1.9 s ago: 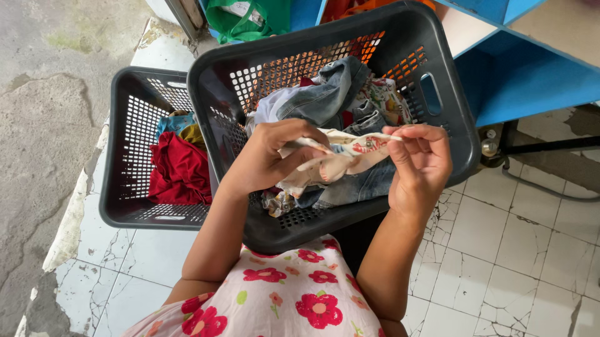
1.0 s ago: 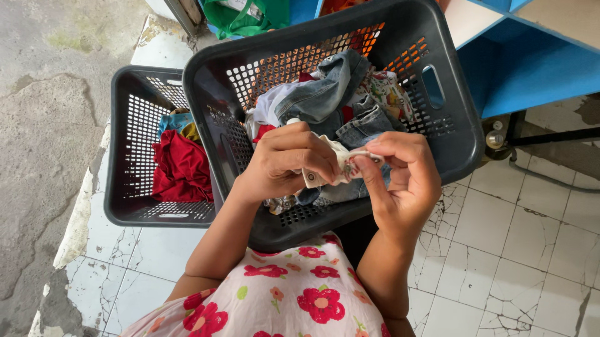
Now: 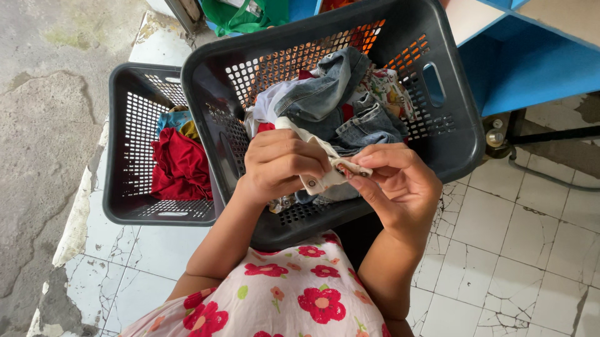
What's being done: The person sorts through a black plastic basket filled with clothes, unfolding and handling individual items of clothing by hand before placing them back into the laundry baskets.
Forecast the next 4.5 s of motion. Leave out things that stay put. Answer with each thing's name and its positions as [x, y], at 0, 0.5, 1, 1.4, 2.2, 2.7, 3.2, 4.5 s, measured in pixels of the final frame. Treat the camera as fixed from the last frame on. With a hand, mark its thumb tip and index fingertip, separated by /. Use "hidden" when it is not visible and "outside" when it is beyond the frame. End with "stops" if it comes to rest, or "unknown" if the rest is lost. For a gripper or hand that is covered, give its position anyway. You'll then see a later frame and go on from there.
cream animal-print baby garment: [328, 167] [326, 171] [334, 166] [341, 167] [338, 167] [331, 165] stops
left hand: [330, 176]/[318, 169] [339, 169]/[342, 149] [337, 166]/[343, 145] [336, 165]/[341, 146] [341, 161]/[338, 147] [342, 157]/[335, 128] [335, 149]/[333, 140] [332, 157]/[332, 148]
right hand: [351, 176]/[368, 160] [356, 170]/[379, 151] [355, 159]/[359, 143] [369, 160]/[377, 153] [360, 152]/[358, 143] [349, 162]/[356, 146] [353, 160]/[353, 145] [348, 149]/[355, 146]

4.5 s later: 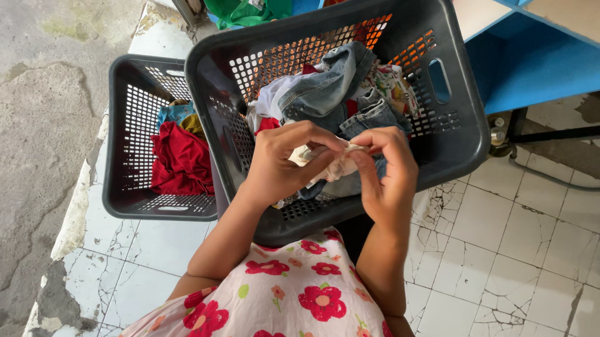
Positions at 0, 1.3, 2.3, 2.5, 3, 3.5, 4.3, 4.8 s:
cream animal-print baby garment: [335, 163] [316, 140] [352, 160] [361, 146] [386, 144] [335, 113] [364, 113] [342, 117]
left hand: [335, 153]/[337, 144] [316, 125]/[296, 96] [390, 115]/[387, 107] [374, 114]/[350, 114] [371, 114]/[369, 103] [293, 45]/[330, 58] [318, 95]/[344, 91] [309, 70]/[353, 85]
right hand: [352, 146]/[359, 143] [361, 165]/[361, 151] [342, 126]/[355, 88] [403, 91]/[399, 83] [415, 81]/[422, 85] [364, 110]/[357, 108] [419, 103]/[406, 80] [374, 107]/[357, 99]

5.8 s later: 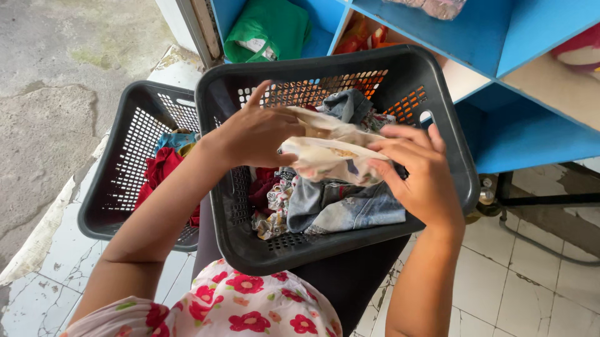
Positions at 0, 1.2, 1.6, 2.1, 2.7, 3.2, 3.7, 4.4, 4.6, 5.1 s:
cream animal-print baby garment: [333, 152] [353, 132] [315, 138] [341, 152] [325, 141] [369, 143] [307, 137] [334, 128] [344, 135] [311, 151]
left hand: [290, 160]/[300, 134] [315, 125]/[320, 131] [299, 110]/[310, 117] [324, 155]/[324, 136] [330, 133]/[329, 103] [283, 120]/[291, 102] [289, 103]/[309, 91] [273, 83]/[274, 73] [282, 85]/[279, 83] [314, 109]/[320, 116]
right hand: [367, 163]/[370, 151] [396, 102]/[394, 116] [321, 149]/[342, 138] [406, 135]/[408, 141] [340, 133]/[351, 127] [489, 146]/[476, 141] [325, 164]/[350, 137] [453, 144]/[440, 147] [449, 141]/[432, 149] [341, 143]/[351, 137]

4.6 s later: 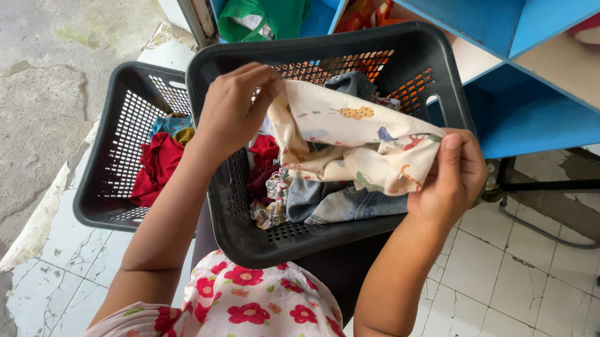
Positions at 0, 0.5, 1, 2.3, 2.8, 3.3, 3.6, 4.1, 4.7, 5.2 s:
cream animal-print baby garment: [347, 136] [313, 155] [334, 148] [318, 141] [346, 125] [304, 147] [340, 135] [392, 131] [364, 128] [315, 125]
left hand: [280, 85]/[276, 83] [314, 110]/[321, 116] [318, 148]/[317, 119] [300, 108]/[292, 99] [276, 77]/[268, 75] [317, 83]/[317, 93] [338, 161]/[341, 96] [310, 113]/[311, 97] [282, 95]/[274, 86] [345, 120]/[323, 105]
right hand: [459, 140]/[441, 148] [344, 143]/[355, 136] [384, 130]/[378, 141] [427, 124]/[430, 131] [524, 137]/[517, 146] [327, 156]/[344, 142] [360, 124]/[372, 131] [551, 130]/[540, 131] [517, 126]/[535, 131] [343, 108]/[360, 99]

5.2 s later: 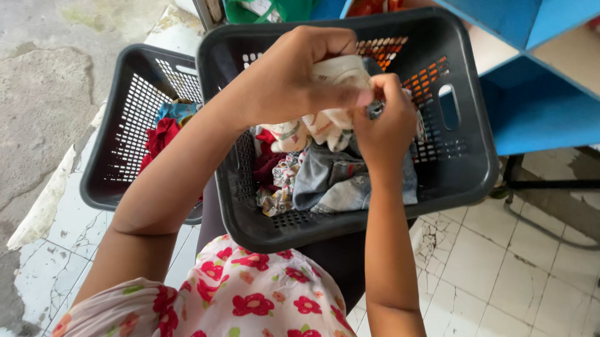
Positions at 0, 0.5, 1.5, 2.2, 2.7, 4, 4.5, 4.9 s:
cream animal-print baby garment: [326, 108] [392, 83] [38, 92] [124, 91] [123, 127] hidden hidden [212, 121]
dino-print shirt with green collar: [412, 117] [412, 117] [412, 117] [412, 117] [412, 117] [408, 102] [410, 99] [404, 101]
left hand: [360, 99]/[337, 84] [309, 74]/[304, 33] [150, 142]/[96, 93] [122, 136]/[120, 128] [132, 114]/[117, 106] [424, 119]/[423, 110] [420, 95]/[419, 92] [409, 121]/[415, 104]
right hand: [354, 93]/[372, 84] [514, 92]/[530, 98] [107, 113]/[98, 69] [155, 65]/[183, 27] [268, 84]/[285, 48] [363, 173]/[382, 152] [358, 173]/[371, 157] [359, 173]/[371, 156]

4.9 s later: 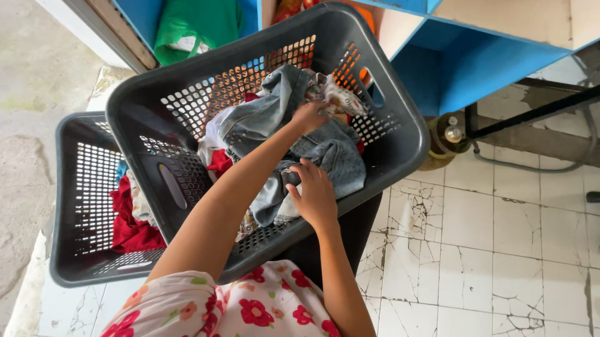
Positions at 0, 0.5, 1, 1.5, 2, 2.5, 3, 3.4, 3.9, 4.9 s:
dino-print shirt with green collar: [333, 96] [326, 97] [162, 70] [208, 122] [254, 141] [253, 124] [269, 142] [255, 138] [227, 131] [286, 131]
left hand: [333, 117]/[333, 100] [304, 112]/[302, 82] [97, 116]/[76, 89] [91, 31]/[110, 16] [235, 177]/[241, 132] [241, 158]/[225, 101] [234, 121]/[226, 127] [226, 103]/[226, 112] [161, 55]/[166, 67] [220, 128]/[210, 104]
right hand: [289, 187]/[295, 167] [337, 166]/[349, 150] [241, 175]/[270, 128] [246, 160]/[248, 164] [249, 188]/[249, 147] [269, 137]/[272, 114] [299, 129]/[308, 101] [241, 155]/[266, 123] [279, 164]/[279, 160] [351, 125]/[357, 114]

